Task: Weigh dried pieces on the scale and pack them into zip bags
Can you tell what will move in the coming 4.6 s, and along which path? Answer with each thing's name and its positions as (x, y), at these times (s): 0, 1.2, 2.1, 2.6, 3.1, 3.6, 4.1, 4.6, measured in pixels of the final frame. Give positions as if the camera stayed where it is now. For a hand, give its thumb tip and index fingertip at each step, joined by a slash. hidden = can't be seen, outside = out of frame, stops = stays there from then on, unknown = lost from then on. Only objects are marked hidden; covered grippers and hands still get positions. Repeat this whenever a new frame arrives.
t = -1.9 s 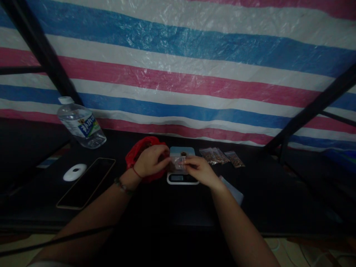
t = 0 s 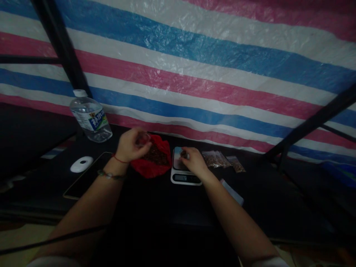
clear zip bag of dried pieces: (142, 139) (130, 139) (130, 140) (131, 140) (131, 140) (127, 140) (128, 139) (130, 138)
small clear measuring cup: (184, 155) (145, 150) (155, 155) (145, 153) (145, 153) (158, 149) (188, 154) (189, 157)
left hand: (152, 143)/(149, 136) (123, 132)/(129, 134) (124, 132)/(129, 134) unknown
right hand: (182, 158)/(180, 149) (143, 157)/(139, 153) (153, 161)/(151, 153) (142, 159)/(139, 157) (142, 159)/(137, 155) (155, 156)/(155, 146) (185, 158)/(186, 149) (204, 151)/(202, 147)

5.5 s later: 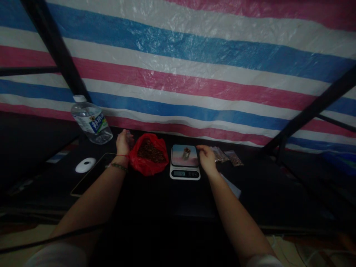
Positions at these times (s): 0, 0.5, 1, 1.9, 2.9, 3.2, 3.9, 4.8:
clear zip bag of dried pieces: (124, 134) (120, 132) (163, 183) (157, 201) (168, 203) (169, 205) (153, 217) (184, 232)
small clear measuring cup: (186, 154) (186, 154) (186, 154) (189, 159) (174, 200) (178, 200) (186, 166) (187, 168)
right hand: (202, 152)/(196, 148) (205, 152)/(203, 146) (200, 172)/(199, 165) (185, 161)/(189, 152) (178, 208)/(173, 195) (178, 212)/(175, 193) (185, 168)/(190, 152) (187, 224)/(183, 224)

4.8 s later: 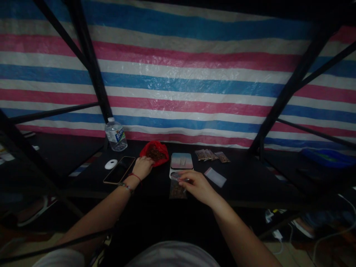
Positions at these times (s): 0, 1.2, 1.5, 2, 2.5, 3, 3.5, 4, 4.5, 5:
clear zip bag of dried pieces: (178, 186) (174, 178) (175, 178) (174, 180) (175, 184) (177, 183) (177, 176) (217, 152) (219, 156) (219, 156)
red plastic bag of dried pieces: (154, 154) (149, 161) stops
left hand: (152, 166)/(154, 167) (171, 172)/(171, 173) (170, 171)/(169, 173) (171, 173)/(171, 175) (175, 179)/(175, 180) (174, 178)/(174, 181) (170, 173)/(169, 175) (169, 169)/(168, 172) (170, 172)/(169, 175) (170, 173)/(169, 176)
right hand: (179, 182)/(177, 183) (179, 175)/(180, 173) (181, 173)/(181, 173) (177, 176)/(177, 176) (176, 178)/(176, 180) (179, 178)/(180, 180) (179, 175)/(177, 171) (215, 153)/(217, 152) (213, 165)/(215, 161) (210, 172)/(210, 166)

